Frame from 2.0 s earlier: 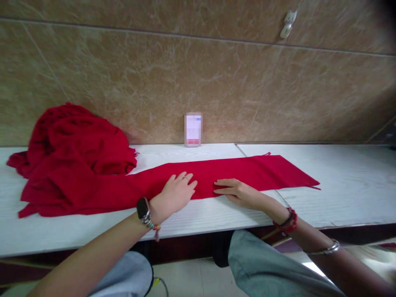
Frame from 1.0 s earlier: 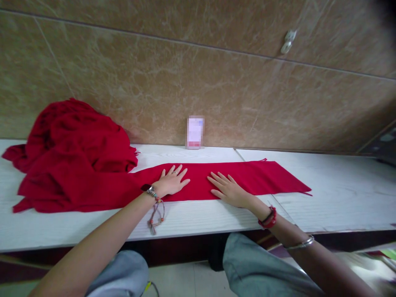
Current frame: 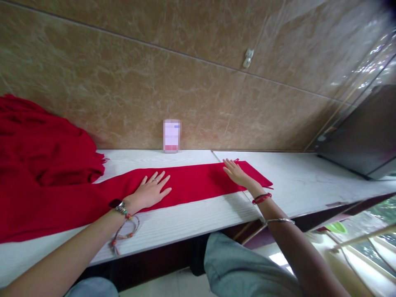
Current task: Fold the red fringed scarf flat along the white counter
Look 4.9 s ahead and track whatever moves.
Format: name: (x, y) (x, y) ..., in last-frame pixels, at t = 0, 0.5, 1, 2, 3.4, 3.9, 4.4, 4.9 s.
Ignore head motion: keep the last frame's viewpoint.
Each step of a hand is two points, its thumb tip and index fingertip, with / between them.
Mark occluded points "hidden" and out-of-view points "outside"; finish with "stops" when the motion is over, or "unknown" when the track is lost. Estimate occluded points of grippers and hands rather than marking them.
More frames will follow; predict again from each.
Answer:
red fringed scarf: (108, 193) (114, 190) (112, 191) (106, 197) (104, 193) (99, 194) (93, 195) (95, 194)
left hand: (170, 190)/(169, 177) (167, 190)/(168, 177) (169, 190)/(169, 177) (115, 186)/(119, 186) (110, 169)/(112, 171) (99, 179)/(99, 176) (80, 179)/(78, 179) (86, 177)/(84, 175)
right hand: (222, 172)/(219, 164) (238, 169)/(234, 164) (205, 172)/(201, 164) (181, 188)/(176, 179) (181, 188)/(176, 179) unknown

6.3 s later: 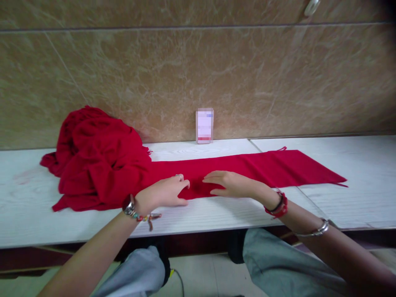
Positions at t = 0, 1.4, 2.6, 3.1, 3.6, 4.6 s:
red fringed scarf: (155, 175) (152, 171) (153, 175) (151, 178) stops
left hand: (185, 198)/(187, 188) (166, 187)/(175, 188) (158, 197)/(183, 194) (157, 212)/(177, 197) (155, 208)/(176, 197) (152, 208)/(175, 198)
right hand: (213, 190)/(203, 182) (211, 185)/(209, 184) (197, 194)/(193, 193) unknown

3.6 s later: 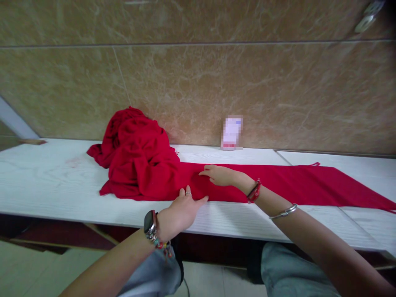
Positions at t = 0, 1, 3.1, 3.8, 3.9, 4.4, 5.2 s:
red fringed scarf: (179, 177) (181, 176) (188, 173) (184, 173) (184, 173) (188, 171) (188, 171)
left hand: (190, 204)/(207, 197) (186, 204)/(206, 198) (215, 172)/(213, 164) (212, 173)/(212, 165) (212, 172)/(212, 165) (209, 171)/(210, 164) (224, 172)/(223, 163)
right hand: (209, 176)/(199, 175) (198, 170)/(191, 164) unknown

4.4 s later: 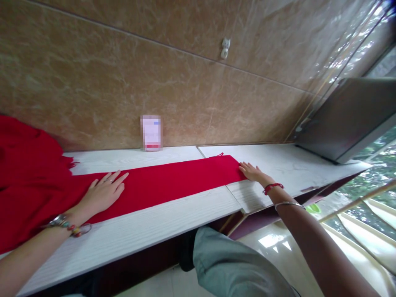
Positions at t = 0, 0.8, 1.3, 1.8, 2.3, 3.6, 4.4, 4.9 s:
red fringed scarf: (84, 191) (78, 194) (75, 194) (83, 194) (86, 194) (88, 195) (102, 194) (155, 179)
left hand: (121, 185)/(126, 174) (140, 181)/(142, 171) (139, 181)/(142, 171) (159, 170)/(161, 166) (162, 167)/(163, 166) (167, 160)/(169, 159) (199, 133)/(200, 133) (231, 137)/(232, 138)
right hand: (241, 169)/(236, 167) (158, 195)/(156, 181) (168, 199)/(154, 197) (175, 195)/(168, 194) (176, 196)/(175, 199) (183, 190)/(180, 189) (224, 161)/(212, 154) (257, 162)/(247, 155)

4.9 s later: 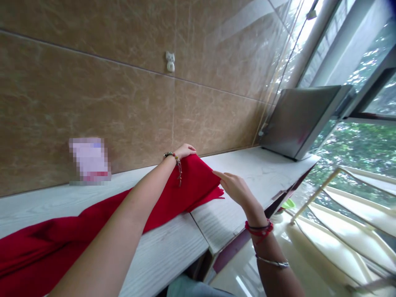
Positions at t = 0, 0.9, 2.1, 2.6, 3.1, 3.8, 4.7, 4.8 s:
red fringed scarf: (84, 235) (87, 228) outside outside outside outside outside outside
left hand: (196, 153)/(197, 153) (188, 172)/(189, 174) (157, 195)/(161, 184) (161, 213)/(165, 198) (142, 233)/(154, 224) (122, 251)/(152, 232) (150, 214)/(152, 198) (150, 215)/(150, 199)
right hand: (222, 180)/(212, 173) (211, 193)/(200, 190) (177, 202)/(173, 204) (185, 218)/(180, 223) (180, 211)/(178, 204) (183, 220)/(178, 214) (158, 201)/(156, 191) (153, 205)/(153, 193)

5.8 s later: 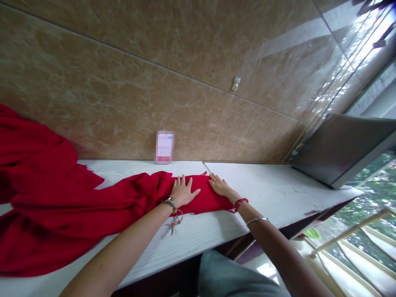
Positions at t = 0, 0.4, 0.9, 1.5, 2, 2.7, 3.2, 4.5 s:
left hand: (201, 190)/(191, 178) (191, 184)/(188, 176) (204, 209)/(203, 182) (204, 210)/(210, 195) (204, 200)/(212, 194) (209, 203)/(217, 194) (209, 211)/(216, 201) (199, 185)/(196, 178)
right hand: (210, 183)/(207, 179) (216, 180)/(217, 174) (219, 173)/(217, 167) (224, 181)/(221, 175) (226, 182)/(223, 169) (231, 185)/(231, 173) (231, 192)/(226, 183) (206, 187)/(203, 179)

